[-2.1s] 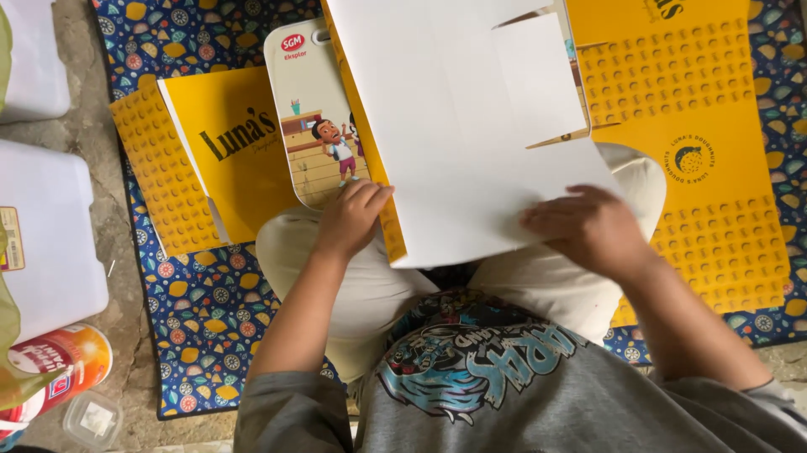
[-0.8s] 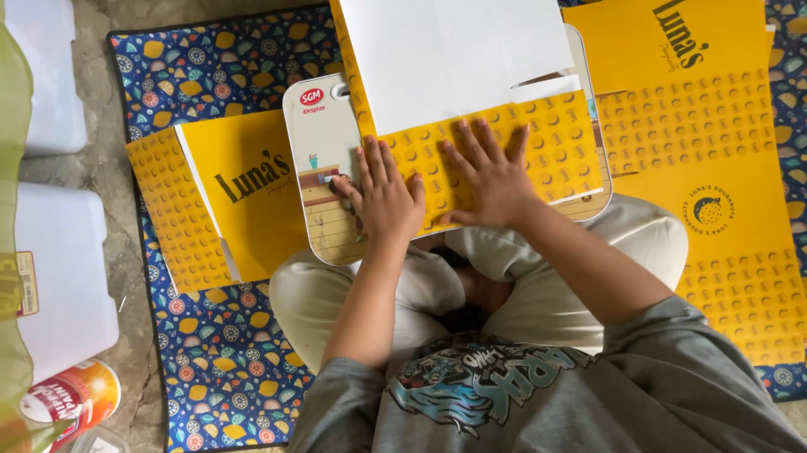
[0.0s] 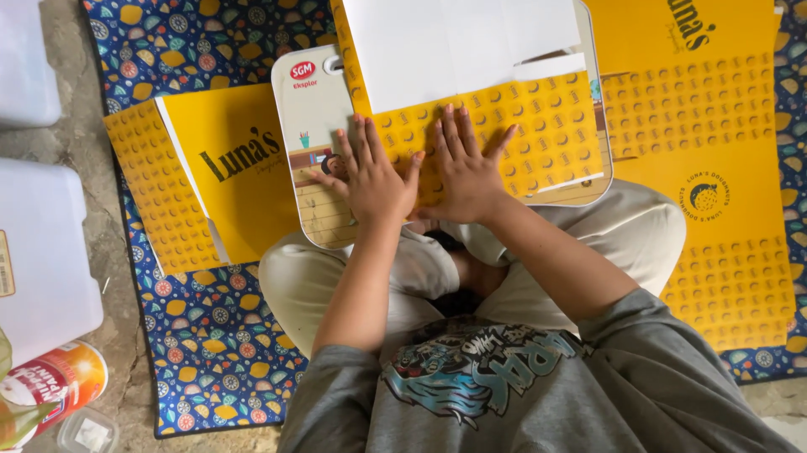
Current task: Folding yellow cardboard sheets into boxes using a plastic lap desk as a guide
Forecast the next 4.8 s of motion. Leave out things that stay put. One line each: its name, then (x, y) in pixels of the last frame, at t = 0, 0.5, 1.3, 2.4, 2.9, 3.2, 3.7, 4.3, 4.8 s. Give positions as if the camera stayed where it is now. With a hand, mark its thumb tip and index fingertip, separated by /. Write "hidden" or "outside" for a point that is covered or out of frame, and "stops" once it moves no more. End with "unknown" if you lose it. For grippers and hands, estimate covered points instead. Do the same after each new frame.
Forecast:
yellow Luna's cardboard box sheet: (464, 69) (468, 74) (467, 62) (472, 63) (460, 147) (462, 163) (447, 182) (453, 174) (453, 170)
left hand: (413, 156)/(368, 121) (421, 155)/(364, 120) (412, 153)/(360, 119) (382, 132)/(362, 109) (301, 135)/(306, 87) (340, 96)/(350, 68) (378, 120)/(367, 79) (381, 120)/(371, 78) (426, 118)/(385, 70)
right hand: (413, 215)/(435, 126) (501, 196)/(550, 97) (484, 142)/(510, 84) (514, 138)/(565, 80) (624, 209)/(675, 162) (512, 186)/(529, 159) (397, 142)/(408, 77) (480, 91)/(513, 34) (534, 69)/(590, 20)

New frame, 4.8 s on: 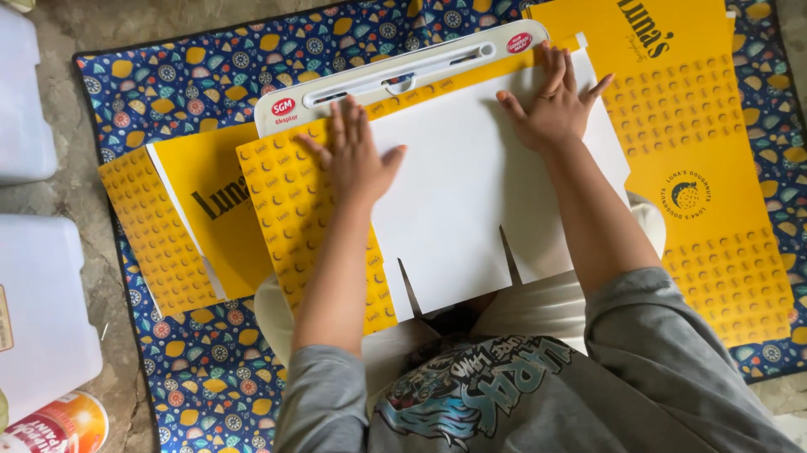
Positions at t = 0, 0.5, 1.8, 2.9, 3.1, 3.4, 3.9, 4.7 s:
yellow Luna's cardboard box sheet: (435, 189) (428, 187) (381, 211) (393, 209) (387, 205) (383, 210) (380, 208) (387, 201)
left hand: (403, 142)/(361, 101) (466, 121)/(450, 82) (374, 278)/(390, 274) (376, 108)/(369, 100) (401, 120)/(397, 102) (408, 137)/(387, 96) stops
right hand: (501, 88)/(548, 40) (570, 81)/(597, 50) (411, 199)/(404, 143) (431, 81)/(440, 76) (424, 87)/(427, 67) (405, 130)/(421, 85) (428, 123)/(461, 77) (423, 112)/(462, 68)

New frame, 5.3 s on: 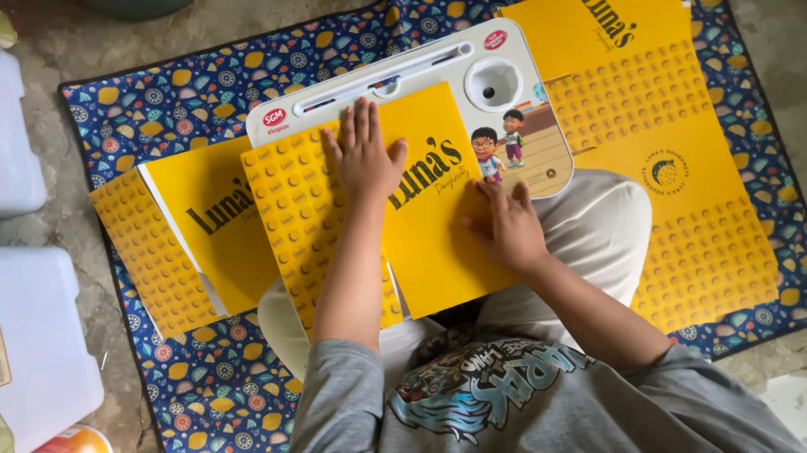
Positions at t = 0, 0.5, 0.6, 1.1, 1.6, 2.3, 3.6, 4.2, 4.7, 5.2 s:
yellow Luna's cardboard box sheet: (378, 211) (379, 205) (379, 192) (368, 183) (367, 179) (379, 192) (386, 188) (386, 190) (383, 190) (380, 197)
left hand: (401, 138)/(373, 105) (392, 132)/(361, 95) (383, 121)/(353, 87) (383, 100)/(339, 72) (384, 98)/(340, 70) (300, 106)/(295, 105) (335, 143)/(252, 136) (318, 193)/(275, 179) (342, 245)/(304, 226) (369, 143)/(332, 115)
right hand: (463, 224)/(485, 181) (475, 165)/(476, 166) (465, 142)/(467, 142) (471, 148)/(479, 153) (477, 163)/(495, 176) (373, 139)/(364, 91) (396, 111)/(427, 53) (322, 168)/(315, 123) (325, 165)/(317, 119) (399, 100)/(421, 55)

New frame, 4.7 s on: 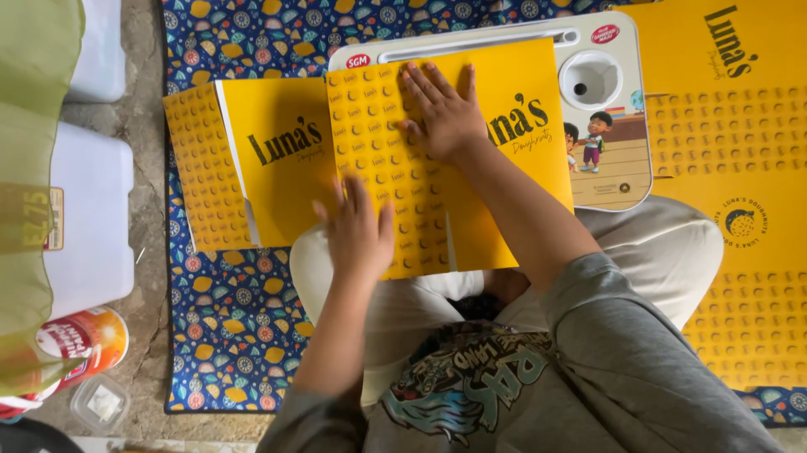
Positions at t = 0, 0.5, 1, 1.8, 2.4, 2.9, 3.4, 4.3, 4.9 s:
yellow Luna's cardboard box sheet: (449, 161) (443, 168) (450, 160) (443, 164) (312, 180) (243, 142) (261, 150) (251, 153) (254, 163)
left hand: (396, 203)/(364, 175) (449, 109)/(420, 71) (452, 106)/(416, 70) (364, 156)/(337, 145) (215, 164)/(190, 149) (159, 140)/(133, 132) (188, 150)/(167, 145) (211, 147)/(160, 140) (209, 75)/(216, 89)
right hand: (400, 120)/(404, 73) (490, 73)/(527, 30) (510, 190)/(550, 137) (539, 151)/(561, 123) (419, 163)/(423, 138) (329, 152)/(331, 141) (316, 148)/(347, 126) (246, 149)/(250, 130) (250, 83)/(238, 79)

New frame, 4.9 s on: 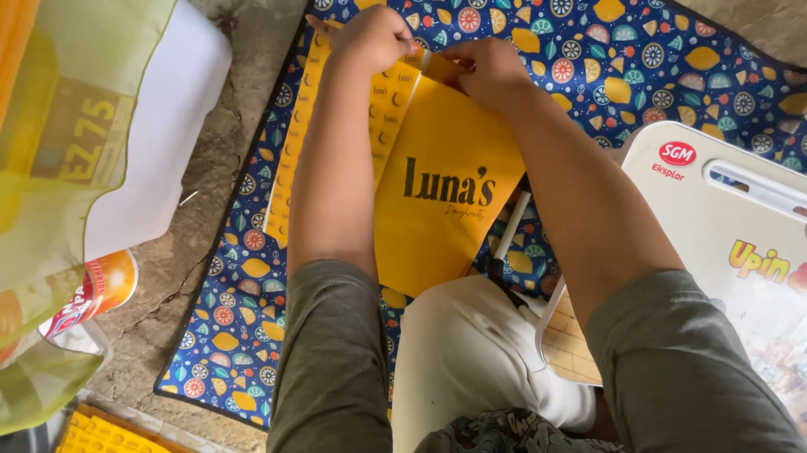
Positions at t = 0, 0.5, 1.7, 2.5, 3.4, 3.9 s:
yellow Luna's cardboard box sheet: (403, 170) (403, 170) (407, 161) (397, 167) (387, 168) (393, 165)
left hand: (414, 35)/(412, 57) (415, 27)/(416, 40) (382, 86)/(314, 59) (380, 101)/(327, 64) (411, 111)/(346, 44) (395, 63)/(333, 30)
right hand: (455, 70)/(440, 53) (460, 70)/(438, 63) (443, 111)/(436, 50) (412, 146)/(414, 78) (484, 152)/(495, 113) (477, 128)/(489, 104)

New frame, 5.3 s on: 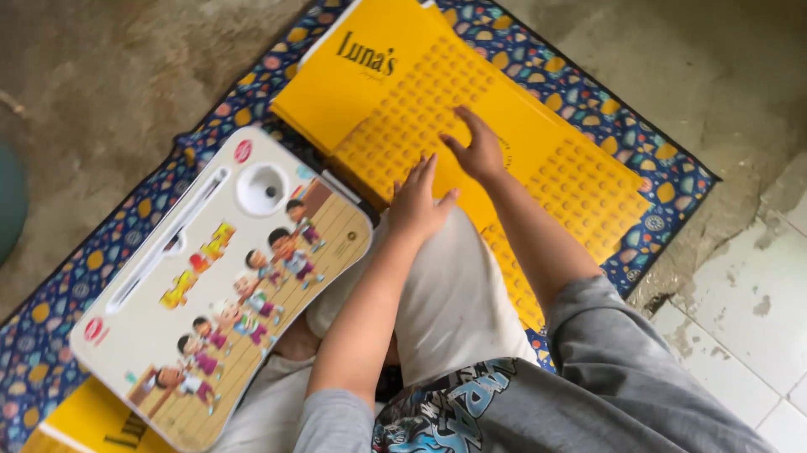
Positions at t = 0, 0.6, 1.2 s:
right hand: (440, 140)/(452, 110) (500, 140)/(540, 100) (506, 103)/(533, 92)

